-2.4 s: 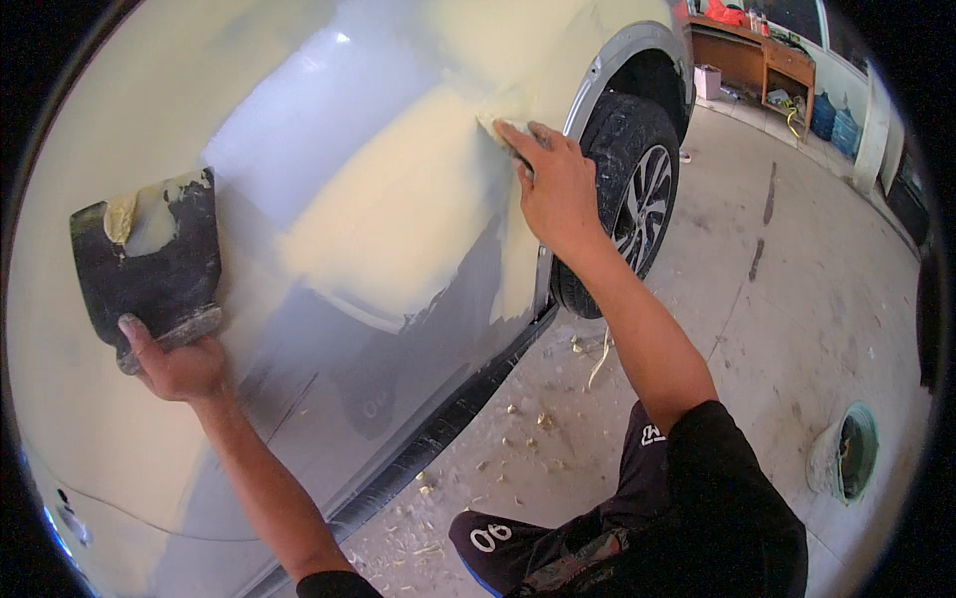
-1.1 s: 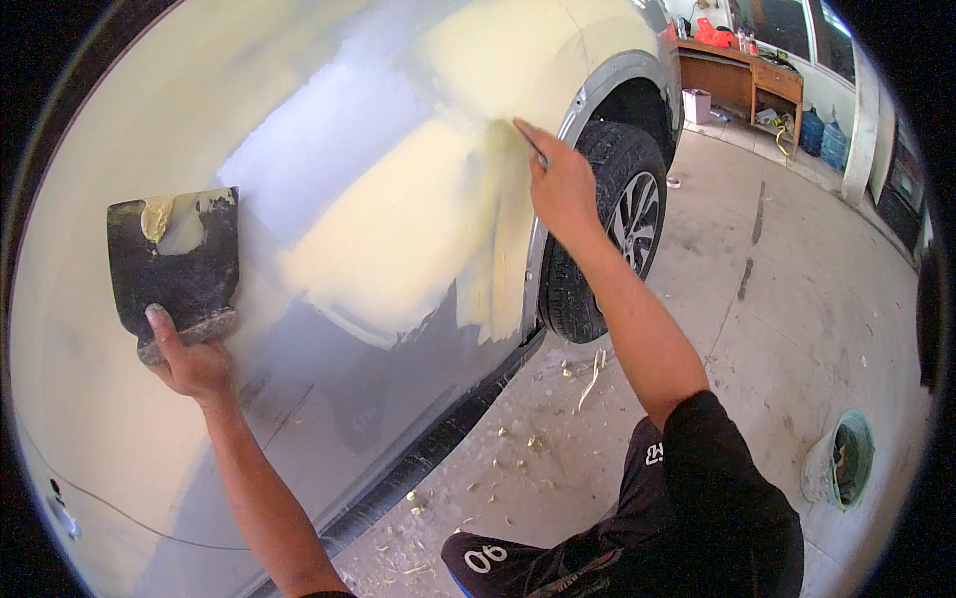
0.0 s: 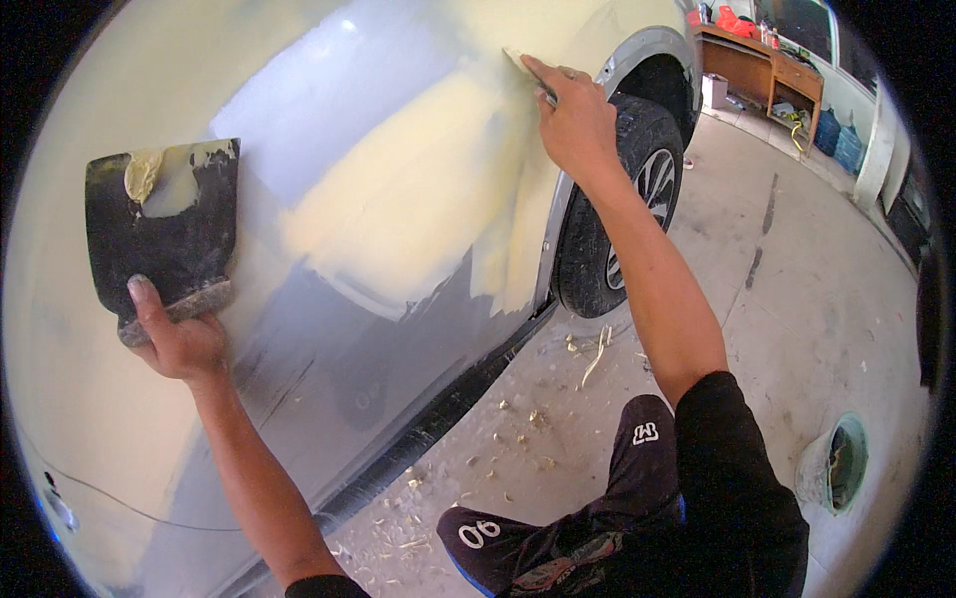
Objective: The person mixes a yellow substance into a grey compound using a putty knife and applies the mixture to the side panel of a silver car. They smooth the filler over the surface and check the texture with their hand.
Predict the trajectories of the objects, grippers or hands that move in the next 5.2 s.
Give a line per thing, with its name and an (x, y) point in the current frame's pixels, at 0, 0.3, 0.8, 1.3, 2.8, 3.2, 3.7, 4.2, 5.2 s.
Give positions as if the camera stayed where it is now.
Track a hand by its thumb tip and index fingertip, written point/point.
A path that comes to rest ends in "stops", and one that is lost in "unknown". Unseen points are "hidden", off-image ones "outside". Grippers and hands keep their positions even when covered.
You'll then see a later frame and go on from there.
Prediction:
wide black putty knife: (163, 232) (156, 240) (154, 240) hidden (128, 260) (158, 237) (460, 380) (437, 453) (434, 471)
small flat filler spreader: (532, 76) (512, 153) (500, 269) (509, 335) (502, 316) (502, 339) (525, 359) (578, 57) (514, 325)
left hand: (138, 283)/(136, 261) (131, 292)/(127, 269) (143, 299)/(99, 290) unknown
right hand: (540, 98)/(529, 60) (523, 191)/(500, 140) (512, 309)/(480, 266) (512, 360)/(488, 334) (513, 345)/(481, 319) (523, 363)/(493, 339) (561, 391)/(533, 350) (579, 84)/(572, 48) (526, 352)/(507, 332)

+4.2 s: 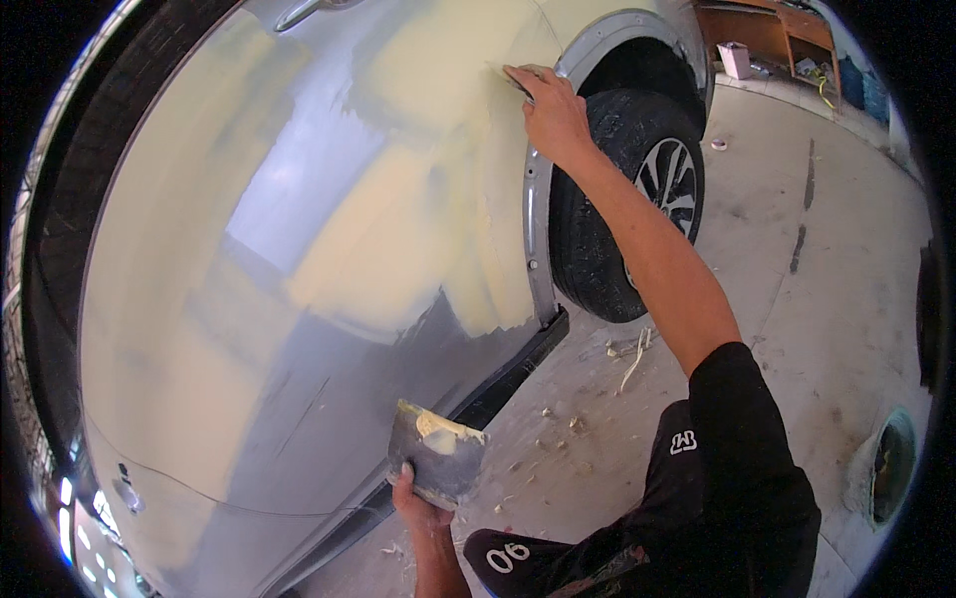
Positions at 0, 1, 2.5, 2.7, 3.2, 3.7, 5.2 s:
wide black putty knife: (436, 453) (445, 470) (325, 433) (258, 379) (128, 182) (376, 67) (291, 120)
small flat filler spreader: (518, 81) (524, 339) (381, 276) (266, 297) hidden (426, 58) (360, 118)
left hand: (403, 466)/(412, 440) (422, 483)/(428, 461) (295, 445)/(326, 419) (214, 385)/(262, 354) (69, 209)/(155, 184) (307, 37)/(363, 95) (238, 77)/(283, 149)
right hand: (527, 106)/(510, 74) (536, 363)/(516, 346) (383, 284)/(372, 251) (263, 333)/(275, 289) unknown

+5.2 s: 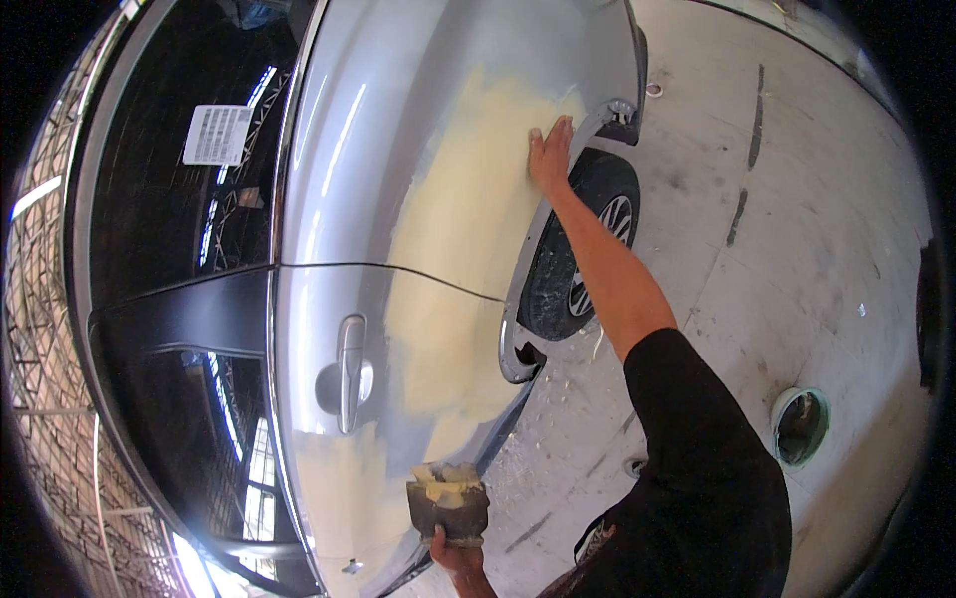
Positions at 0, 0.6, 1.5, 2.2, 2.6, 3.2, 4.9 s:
wide black putty knife: (447, 510) (442, 505) (452, 514) (464, 511) (464, 517) (515, 454) (636, 312)
small flat filler spreader: (445, 472) (440, 465) (450, 475) (462, 471) (461, 474) (520, 410) (574, 224)
left hand: (438, 528)/(433, 499) (434, 523)/(426, 494) (443, 534)/(434, 505) (454, 530)/(447, 499) (455, 535)/(445, 504) (496, 475)/(495, 445) (640, 321)/(640, 318)
right hand: (529, 132)/(563, 117) (462, 329)/(492, 292) (498, 316)/(502, 279) (489, 308)/(498, 269) (489, 310)/(488, 274) (537, 409)/(525, 401) (604, 215)/(576, 232)

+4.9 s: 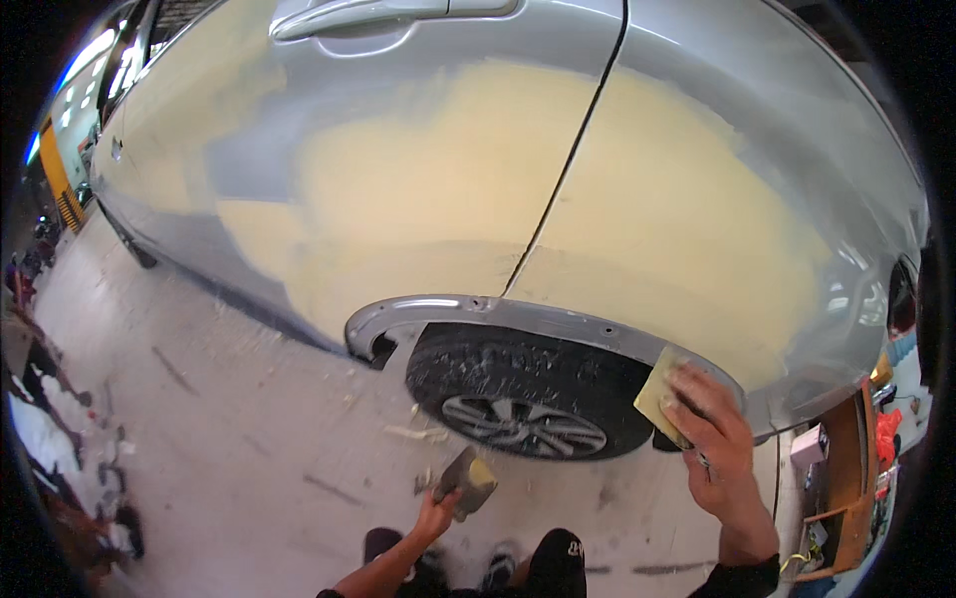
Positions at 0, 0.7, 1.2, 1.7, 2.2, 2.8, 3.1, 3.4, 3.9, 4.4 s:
wide black putty knife: (468, 483) (458, 444) (472, 442) (463, 438) (471, 437) (466, 437) (469, 440) (472, 438) (480, 432) (472, 437)
small flat filler spreader: (669, 395) (603, 303) (589, 270) (569, 264) (584, 264) (606, 290) (562, 266) (562, 260) (634, 282) (703, 335)
left hand: (458, 490)/(460, 489) (452, 452)/(454, 449) (465, 451)/(468, 443) (457, 448)/(457, 440) (467, 446)/(467, 438) (461, 446)/(462, 436) (463, 447)/(462, 436) (469, 445)/(468, 434) (473, 440)/(475, 433) (463, 448)/(466, 440)
right hand: (683, 438)/(666, 402) (607, 344)/(583, 314) (608, 316)/(570, 294) (598, 303)/(549, 287) (598, 307)/(569, 283) (623, 330)/(589, 306) (588, 304)/(549, 284) (587, 302)/(553, 280) (643, 322)/(617, 302) (708, 368)/(685, 344)

